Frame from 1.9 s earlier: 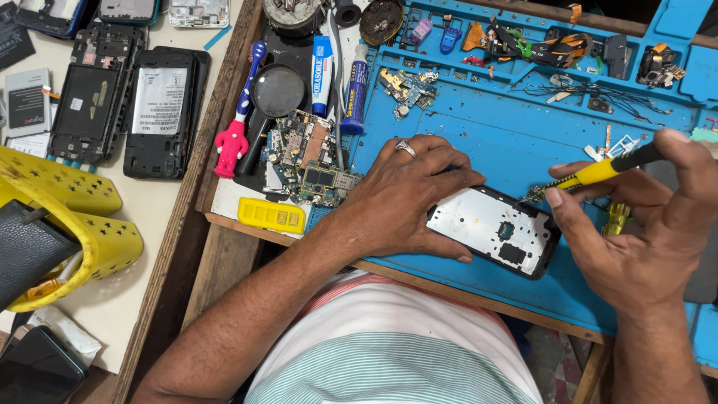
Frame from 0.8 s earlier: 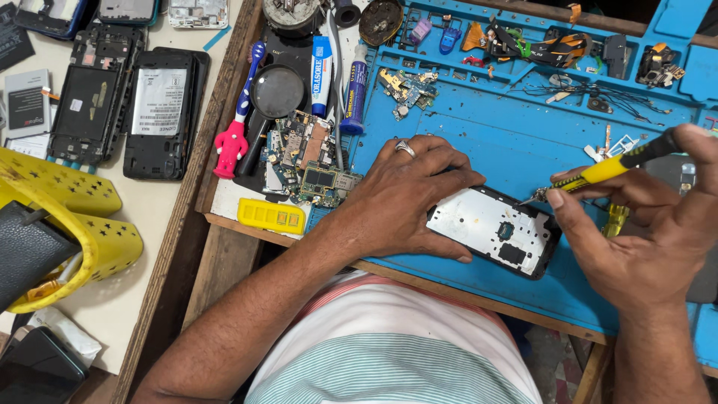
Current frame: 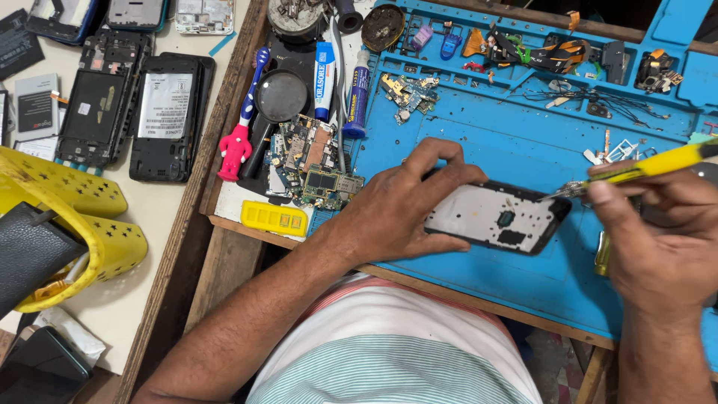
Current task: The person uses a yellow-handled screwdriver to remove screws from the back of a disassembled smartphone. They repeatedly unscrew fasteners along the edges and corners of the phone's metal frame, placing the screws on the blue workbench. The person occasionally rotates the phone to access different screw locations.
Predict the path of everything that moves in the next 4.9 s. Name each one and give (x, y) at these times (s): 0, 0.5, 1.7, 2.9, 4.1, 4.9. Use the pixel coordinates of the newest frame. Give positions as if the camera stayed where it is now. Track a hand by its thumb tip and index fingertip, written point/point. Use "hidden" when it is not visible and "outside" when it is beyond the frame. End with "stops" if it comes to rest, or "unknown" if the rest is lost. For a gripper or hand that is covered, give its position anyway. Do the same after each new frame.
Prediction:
yellow and black screwdriver: (645, 168) (682, 168) (596, 178) (552, 173) (549, 176) (558, 176)
blue smartphone with exposed metal plate: (488, 214) (473, 173) (457, 225) stops
left hand: (463, 255)/(478, 179) (469, 249)/(490, 233) (471, 232)/(471, 191) stops
right hand: (597, 188)/(607, 179) (645, 187)/(655, 180) (550, 195)/(563, 190) (521, 194)/(614, 149) (520, 199)/(605, 154) (527, 200)/(620, 151)

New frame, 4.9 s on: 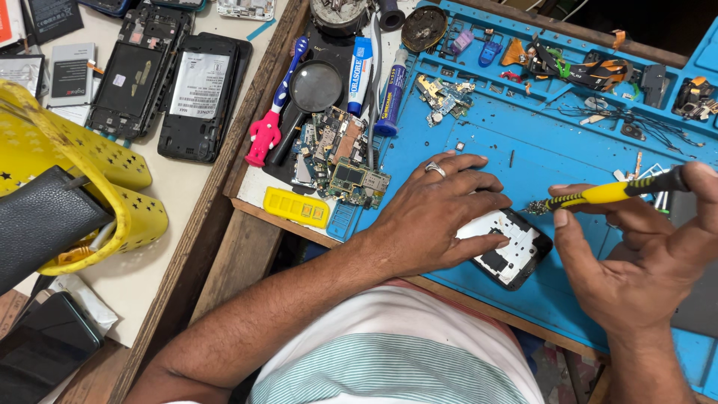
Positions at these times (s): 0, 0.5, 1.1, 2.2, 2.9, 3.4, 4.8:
yellow and black screwdriver: (602, 194) (623, 192) (682, 194) (686, 196) (656, 203) (636, 194) (605, 185)
blue smartphone with exposed metal plate: (489, 235) (480, 239) (487, 190) (501, 147) (507, 227) (500, 228) (499, 229)
left hand: (501, 245)/(502, 205) (495, 241)/(498, 208) (475, 214)/(518, 185) (499, 185)/(507, 132) (494, 231)/(522, 180) (500, 252)/(501, 188) (495, 280)/(505, 198)
right hand: (563, 215)/(676, 175) (583, 217)/(700, 184) (650, 211)/(657, 197) (653, 211)/(659, 199) (628, 211)/(625, 201) (592, 209)/(599, 205) (574, 198)/(672, 173)

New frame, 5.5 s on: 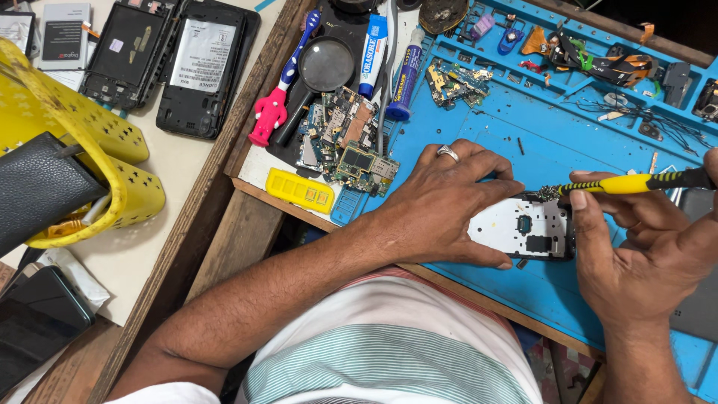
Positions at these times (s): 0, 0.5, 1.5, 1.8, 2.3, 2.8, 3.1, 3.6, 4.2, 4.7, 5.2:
yellow and black screwdriver: (620, 185) (618, 185) (616, 180) (626, 179) (617, 180) (620, 178) (623, 161) (626, 162) (634, 170) (631, 165) (624, 163)
right hand: (587, 197)/(696, 167) (585, 189)/(697, 163) (568, 196)/(691, 168) (571, 193)/(703, 165) (568, 198)/(689, 170) (571, 197)/(698, 165) (582, 187)/(702, 138) (581, 194)/(679, 149) (585, 196)/(698, 172) (581, 189)/(693, 159) (581, 191)/(695, 145)

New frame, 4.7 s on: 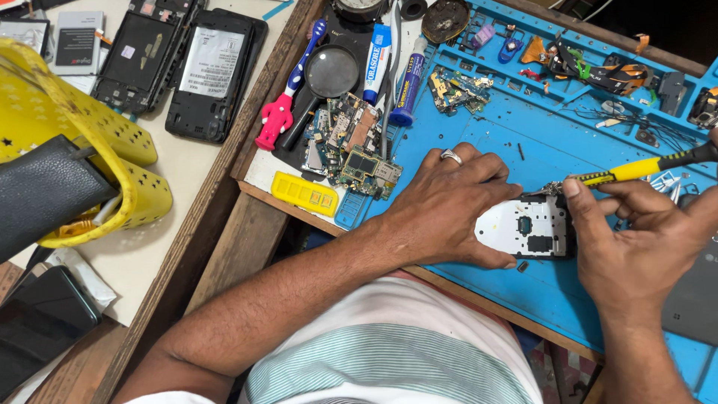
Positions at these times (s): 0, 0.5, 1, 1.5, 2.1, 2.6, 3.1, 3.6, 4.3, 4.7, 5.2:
yellow and black screwdriver: (628, 172) (622, 169) (615, 169) (619, 183) (625, 164) (627, 169) (608, 201) (609, 198) (607, 203) (638, 192) (626, 190)
right hand: (581, 194)/(688, 166) (581, 196)/(690, 153) (571, 190)/(675, 141) (570, 207)/(684, 183) (582, 190)/(689, 151) (579, 194)/(658, 166) (571, 210)/(671, 191) (571, 211)/(672, 188) (572, 211)/(675, 195) (586, 210)/(674, 188) (580, 208)/(679, 181)

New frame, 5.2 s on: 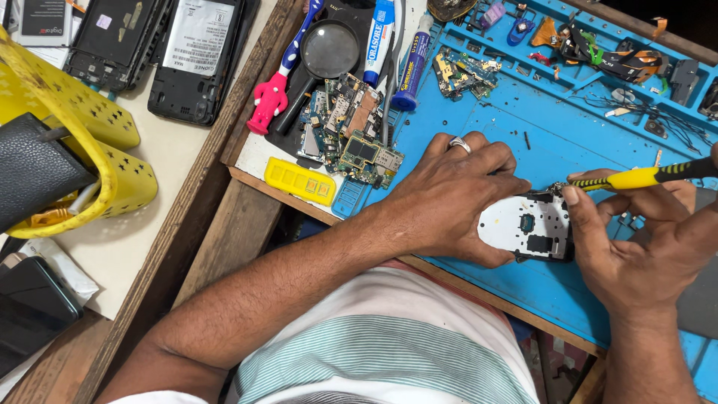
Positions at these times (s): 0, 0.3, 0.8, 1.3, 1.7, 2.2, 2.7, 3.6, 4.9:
yellow and black screwdriver: (630, 178) (635, 178) (629, 177) (627, 175) (631, 173) (633, 174) (632, 173) (619, 177) (671, 172)
right hand: (582, 196)/(688, 170) (582, 195)/(697, 169) (579, 195)/(710, 159) (573, 192)/(701, 156) (582, 196)/(702, 162) (587, 196)/(711, 169) (582, 192)/(706, 159) (563, 192)/(696, 164) (613, 186)/(623, 187)

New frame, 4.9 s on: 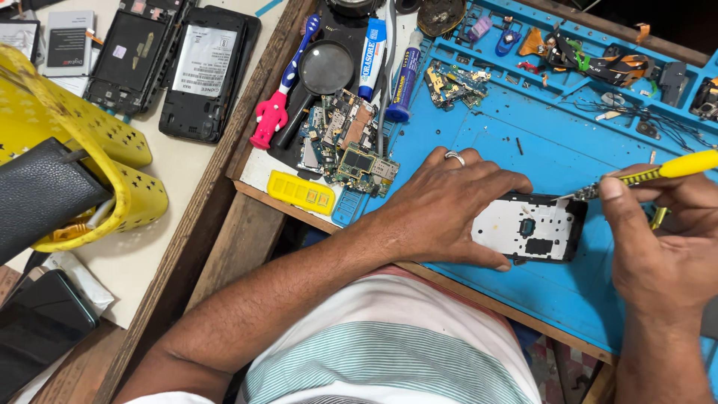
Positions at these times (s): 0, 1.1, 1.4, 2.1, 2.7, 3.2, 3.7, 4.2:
yellow and black screwdriver: (662, 171) (655, 176) (658, 196) (634, 176) (651, 186) (646, 194) (637, 188) (632, 196)
left hand: (505, 276)/(524, 185) (515, 213)/(527, 180) (512, 210)/(524, 179) (516, 221)/(531, 195) (511, 209)/(520, 181) (509, 209)/(511, 188) (510, 211)/(509, 197) (512, 203)/(508, 196)
right hand: (606, 186)/(616, 187) (598, 190)/(607, 183) (600, 205)/(619, 202) (595, 190)/(599, 183) (597, 195)/(615, 195) (594, 203)/(609, 208) (584, 196)/(595, 191) (581, 194)/(594, 189)

